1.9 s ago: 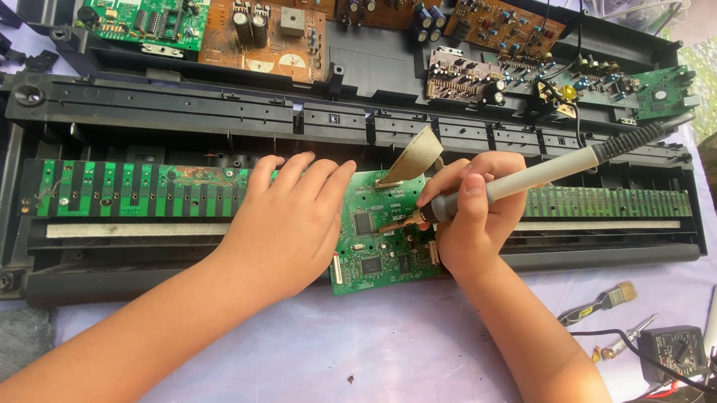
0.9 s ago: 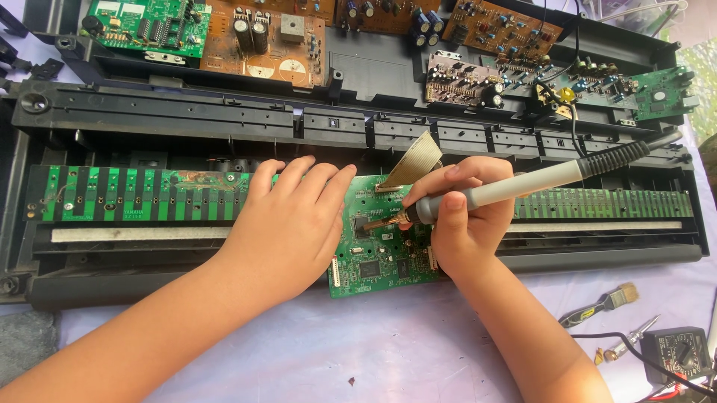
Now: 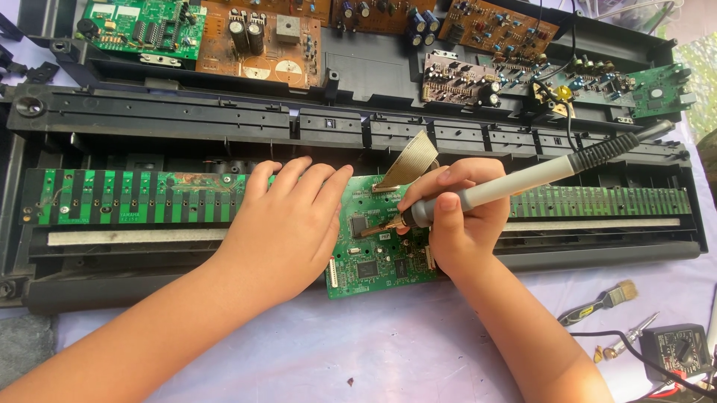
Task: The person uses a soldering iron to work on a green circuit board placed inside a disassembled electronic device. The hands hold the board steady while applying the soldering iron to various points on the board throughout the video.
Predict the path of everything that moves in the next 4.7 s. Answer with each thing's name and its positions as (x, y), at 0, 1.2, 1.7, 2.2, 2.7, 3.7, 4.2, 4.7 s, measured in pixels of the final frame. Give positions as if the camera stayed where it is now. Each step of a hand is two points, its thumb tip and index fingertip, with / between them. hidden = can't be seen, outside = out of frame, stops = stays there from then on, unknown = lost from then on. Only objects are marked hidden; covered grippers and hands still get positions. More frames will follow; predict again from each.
gray soldering iron: (503, 187) (519, 186) (510, 187) (526, 191) (517, 192) (528, 187) (495, 192) (494, 190)
right hand: (449, 195)/(452, 182) (465, 179)/(464, 176) (449, 186)/(456, 177) (472, 182)/(473, 180) (459, 182)/(462, 181) (476, 177)/(476, 173) (437, 205)/(436, 189) (436, 201)/(437, 184)

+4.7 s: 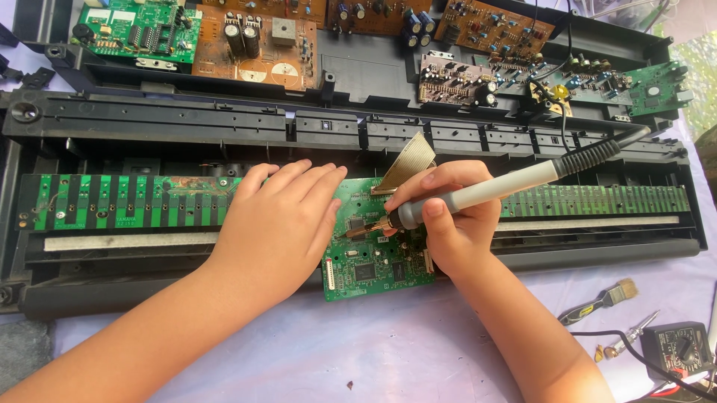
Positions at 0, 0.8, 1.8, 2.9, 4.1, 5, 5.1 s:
gray soldering iron: (491, 190) (490, 185) (473, 182) (475, 182) (482, 181) stops
right hand: (433, 201)/(434, 185) (430, 196)/(430, 181) (418, 200)/(416, 188) (420, 200)/(419, 188) (425, 191)/(425, 187) stops

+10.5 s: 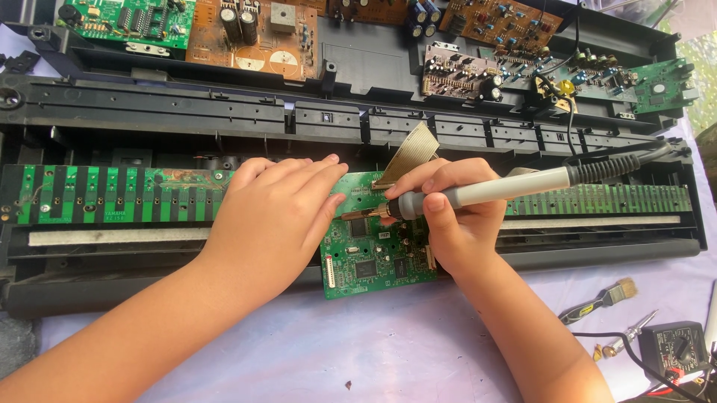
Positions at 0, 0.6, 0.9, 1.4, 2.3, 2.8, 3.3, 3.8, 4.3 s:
gray soldering iron: (499, 188) (503, 186) (502, 184) (517, 177) (531, 173) (515, 180) (519, 180) (533, 166) (534, 166)
right hand: (432, 197)/(434, 189) (438, 194)/(439, 189) (438, 193)/(439, 191) (461, 178)/(454, 183) (475, 168)/(468, 174) (454, 184)/(449, 181) (462, 175)/(458, 176) (482, 164)/(471, 171) (484, 163)/(470, 168)

